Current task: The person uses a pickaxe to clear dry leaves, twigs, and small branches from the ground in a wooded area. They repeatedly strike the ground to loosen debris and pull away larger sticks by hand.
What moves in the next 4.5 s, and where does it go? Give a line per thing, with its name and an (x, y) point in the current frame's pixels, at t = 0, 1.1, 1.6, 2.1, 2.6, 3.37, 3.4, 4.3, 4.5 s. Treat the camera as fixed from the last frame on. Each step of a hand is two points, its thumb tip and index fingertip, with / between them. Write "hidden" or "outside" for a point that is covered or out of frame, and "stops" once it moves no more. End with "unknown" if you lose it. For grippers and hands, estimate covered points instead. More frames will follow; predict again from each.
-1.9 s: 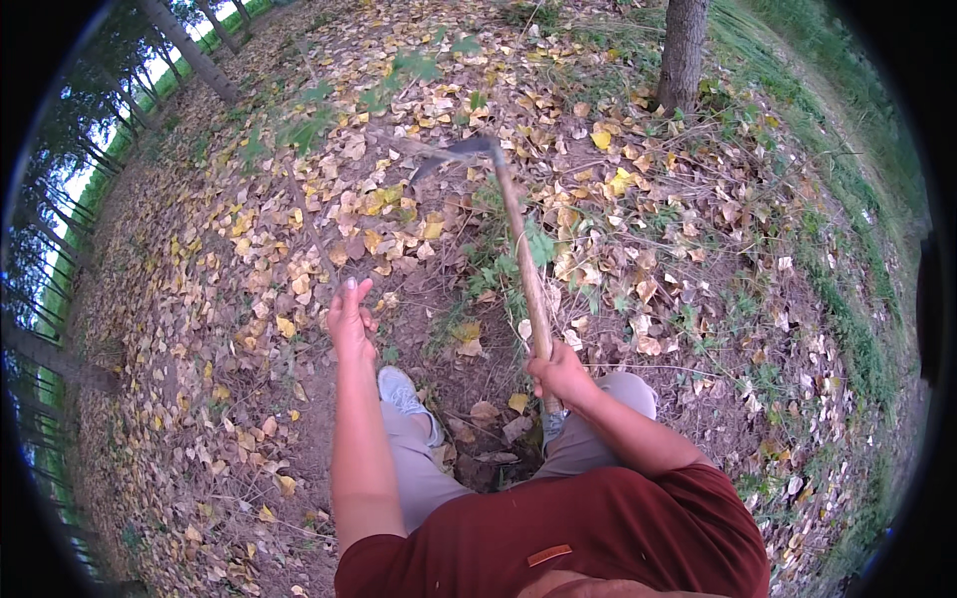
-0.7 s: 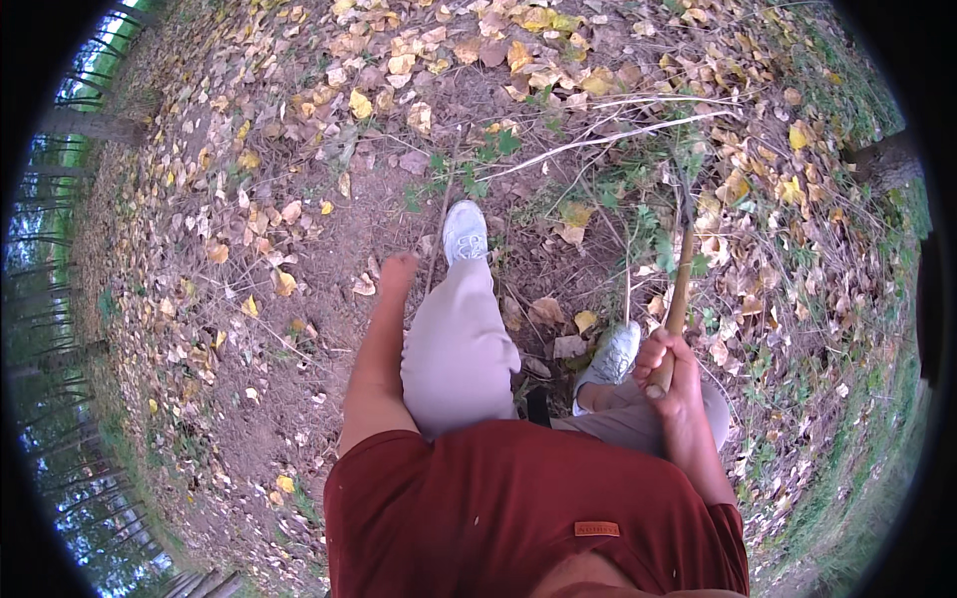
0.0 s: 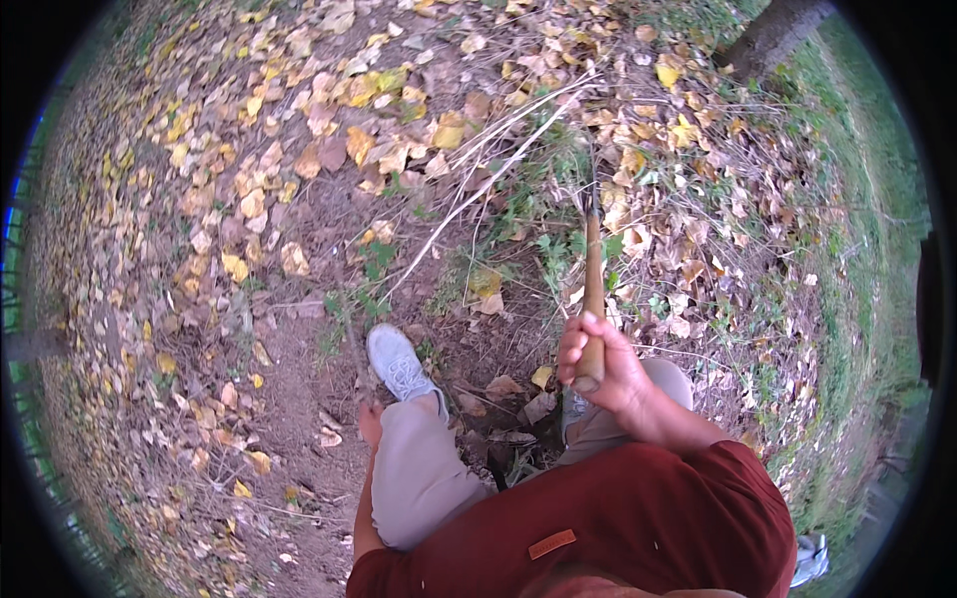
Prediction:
wooden-handled sickle: (594, 262) (694, 354) (800, 295) (665, 347) (773, 375) (646, 252) (638, 249) (736, 320) (746, 308)
dark gray-brown stick: (356, 347) (268, 257) (597, 174) (628, 233) (653, 363) (232, 161) (216, 186) (656, 230) (647, 193)
long pale dry stalks: (486, 176) (486, 176) (486, 176) (486, 176) (616, 271) (393, 212) (350, 240) stops
left hand: (377, 405)/(371, 409) (347, 386)/(340, 367) (592, 348)/(592, 328) (575, 339)/(572, 324) (612, 388)/(607, 371) (232, 279)/(231, 280) (217, 298)/(216, 299) (621, 371)/(616, 365) (633, 354)/(615, 362)
right hand: (588, 316)/(579, 325) (670, 453)/(676, 448) (743, 326)/(742, 330) (653, 406)/(654, 401) (714, 414)/(715, 413) (667, 372)/(667, 351) (661, 369)/(659, 346) (709, 340)/(711, 346) (711, 364)/(710, 365)

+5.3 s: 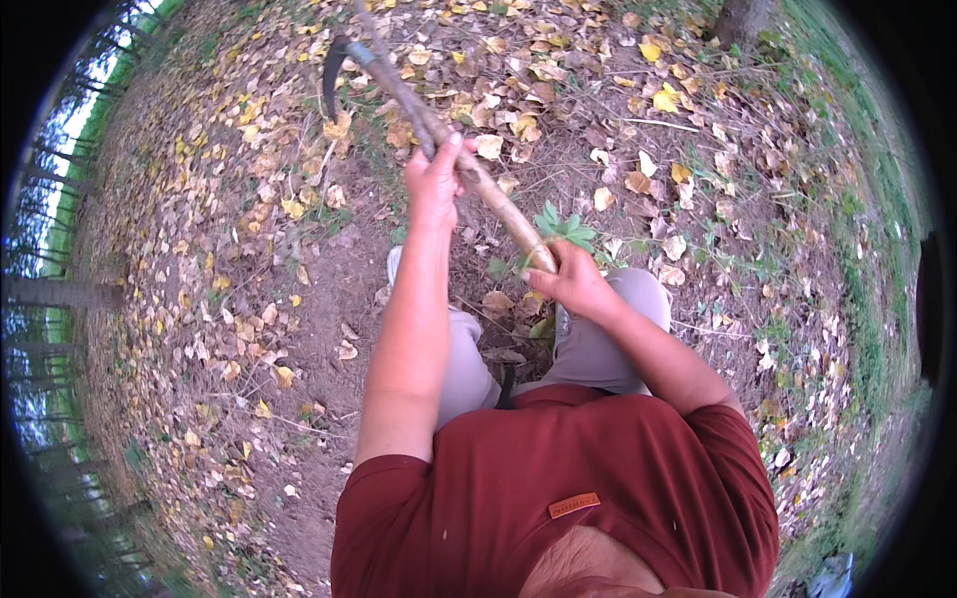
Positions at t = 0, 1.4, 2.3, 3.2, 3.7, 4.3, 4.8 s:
wooden-handled sickle: (446, 142) (462, 120) (783, 376) (787, 316) (644, 181) (749, 251) (731, 282)
dark gray-brown stick: (398, 90) (445, 43) (470, 43) (508, 59) (510, 66) (514, 69) (558, 90)
left hand: (459, 135)/(458, 134) (465, 155)/(464, 148) (463, 163)/(466, 154) (481, 170)/(481, 160) (480, 167)/(482, 157) (484, 163)/(487, 154) (511, 170)/(512, 164)
right hand: (530, 268)/(537, 254) (500, 251)/(508, 239) (774, 348)/(771, 350) (773, 294)/(771, 297) (625, 188)/(622, 188) (729, 244)/(729, 249) (715, 275)/(714, 277)

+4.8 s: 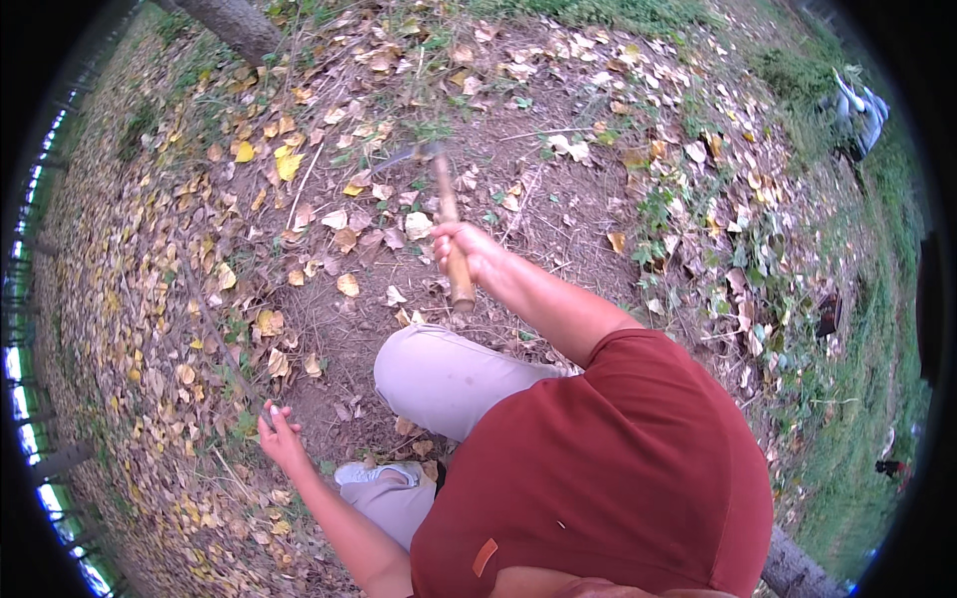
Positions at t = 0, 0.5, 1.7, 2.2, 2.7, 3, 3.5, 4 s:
wooden-handled sickle: (449, 212) (440, 195) (271, 400) (229, 395) (257, 287) (228, 489) (216, 400) (281, 528)
dark gray-brown stick: (218, 338) (187, 414) (234, 537) (245, 550) (246, 548) (246, 545) (246, 553) (249, 560)
left hand: (273, 410)/(272, 402) (233, 419)/(236, 412) (252, 539)/(247, 522) (258, 553)/(252, 537) (266, 554)/(258, 540) (260, 550)/(252, 534) (262, 553)/(255, 537) (254, 550)/(250, 534)
right hand: (432, 233)/(437, 232) (440, 218)/(452, 220) (277, 440)/(281, 439) (244, 418)/(251, 408) (263, 337)/(266, 335) (264, 505)/(265, 497) (253, 428)/(254, 424) (312, 504)/(315, 502)

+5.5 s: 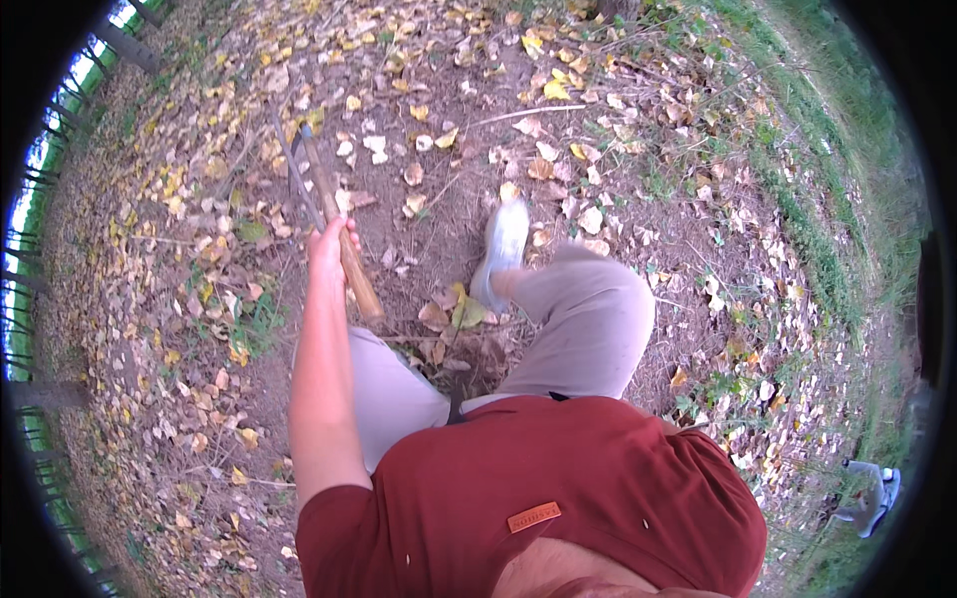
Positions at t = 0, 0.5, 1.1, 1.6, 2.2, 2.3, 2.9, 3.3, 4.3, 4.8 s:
wooden-handled sickle: (332, 212) (328, 160) (359, 157) (367, 142) (424, 32) (432, 24) (476, 40) (616, 86) (663, 111) (664, 120)
dark gray-brown stick: (301, 182) (308, 136) (359, 142) (374, 123) (405, 7) outside (419, 9) (401, 23) (359, 43) (372, 44)
thin dry twig: (444, 190) (444, 190) (444, 190) (465, 155) (489, 117) (441, 80) hidden hidden hidden hidden
left hand: (346, 215)/(345, 220) (339, 166)/(338, 173) (364, 176)/(361, 178) (374, 162)/(364, 160) (425, 43)/(413, 49) (433, 35)/(423, 42) (434, 39)/(436, 46) (415, 43)/(416, 50) (370, 80)/(367, 84) (377, 82)/(373, 85)
right hand: (596, 411)/(599, 394) (553, 311)/(558, 298) (543, 248)/(550, 245) (565, 200)/(566, 201) (511, 88)/(512, 100) (475, 36)/(466, 59) (485, 22)/(483, 27) (602, 87)/(603, 92) (640, 110)/(640, 113) (637, 115)/(638, 122)

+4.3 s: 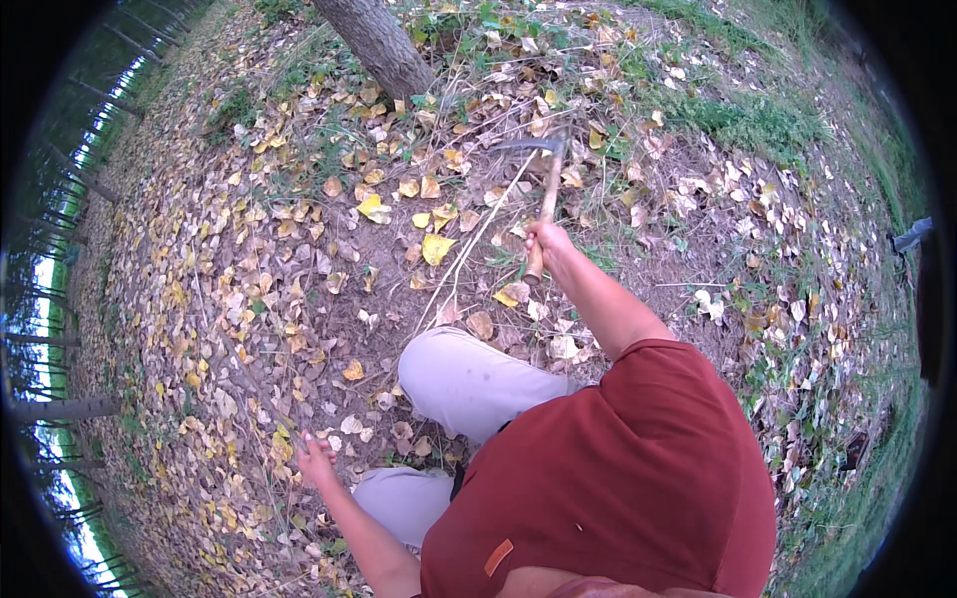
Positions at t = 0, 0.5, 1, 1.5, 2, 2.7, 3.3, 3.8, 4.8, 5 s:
wooden-handled sickle: (549, 202) (556, 206) (381, 171) (499, 205) (481, 278) (639, 192) (389, 196) (316, 380) (314, 473) (275, 434)
dark gray-brown stick: (262, 411) (271, 406) (292, 397) (288, 401) (292, 380) (288, 384) (284, 448) (264, 471) (258, 459) (252, 455)
pale curved branch: (471, 247) (471, 247) (471, 247) (471, 247) (471, 247) (532, 258) (524, 199) hidden hidden hidden
left hand: (307, 437)/(305, 432) (314, 439)/(312, 434) (322, 450)/(320, 445) (322, 450)/(321, 446) (324, 435)/(322, 428) (323, 447)/(320, 438) (288, 437)/(296, 425) (271, 464)/(278, 446) (273, 458)/(281, 439) (275, 453)/(280, 443)
right hand: (528, 227)/(530, 227) (529, 232)/(534, 232) (437, 222)/(440, 211) (568, 269)/(572, 254) (562, 333)/(571, 324) (638, 266)/(648, 269) (433, 239)/(442, 243) (326, 395)/(330, 401) (359, 467)/(367, 467) (333, 441)/(336, 436)

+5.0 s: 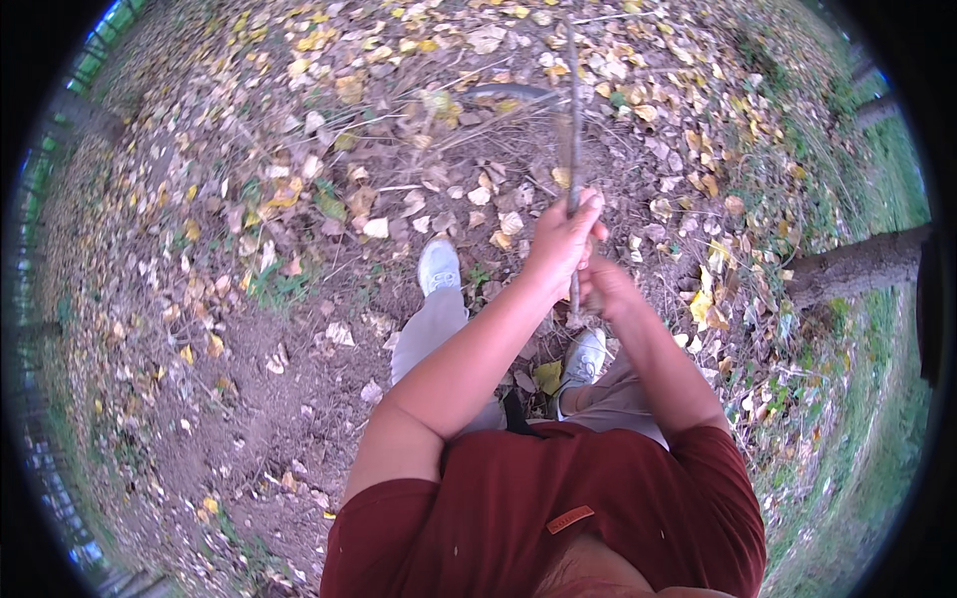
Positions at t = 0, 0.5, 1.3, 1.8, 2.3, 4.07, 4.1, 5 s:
wooden-handled sickle: (565, 164) (698, 282) (698, 253) (686, 248) (681, 238) (724, 294) (730, 295) (722, 317)
dark gray-brown stick: (576, 149) hidden hidden (523, 290) hidden (654, 188) (654, 188) (646, 188)
left hand: (597, 202)/(600, 205) (543, 317)/(540, 315) (436, 264)/(422, 260) (470, 291)/(455, 289) (315, 239)/(314, 250) (601, 248)/(598, 262) (601, 249)/(597, 263) (593, 253)/(590, 267)
right hand: (570, 259)/(576, 262) (709, 257)/(716, 275) (697, 243)/(701, 255) (682, 235)/(685, 247) (664, 220)/(668, 235) (682, 301)/(681, 304) (686, 308)/(685, 311) (675, 345)/(675, 347)

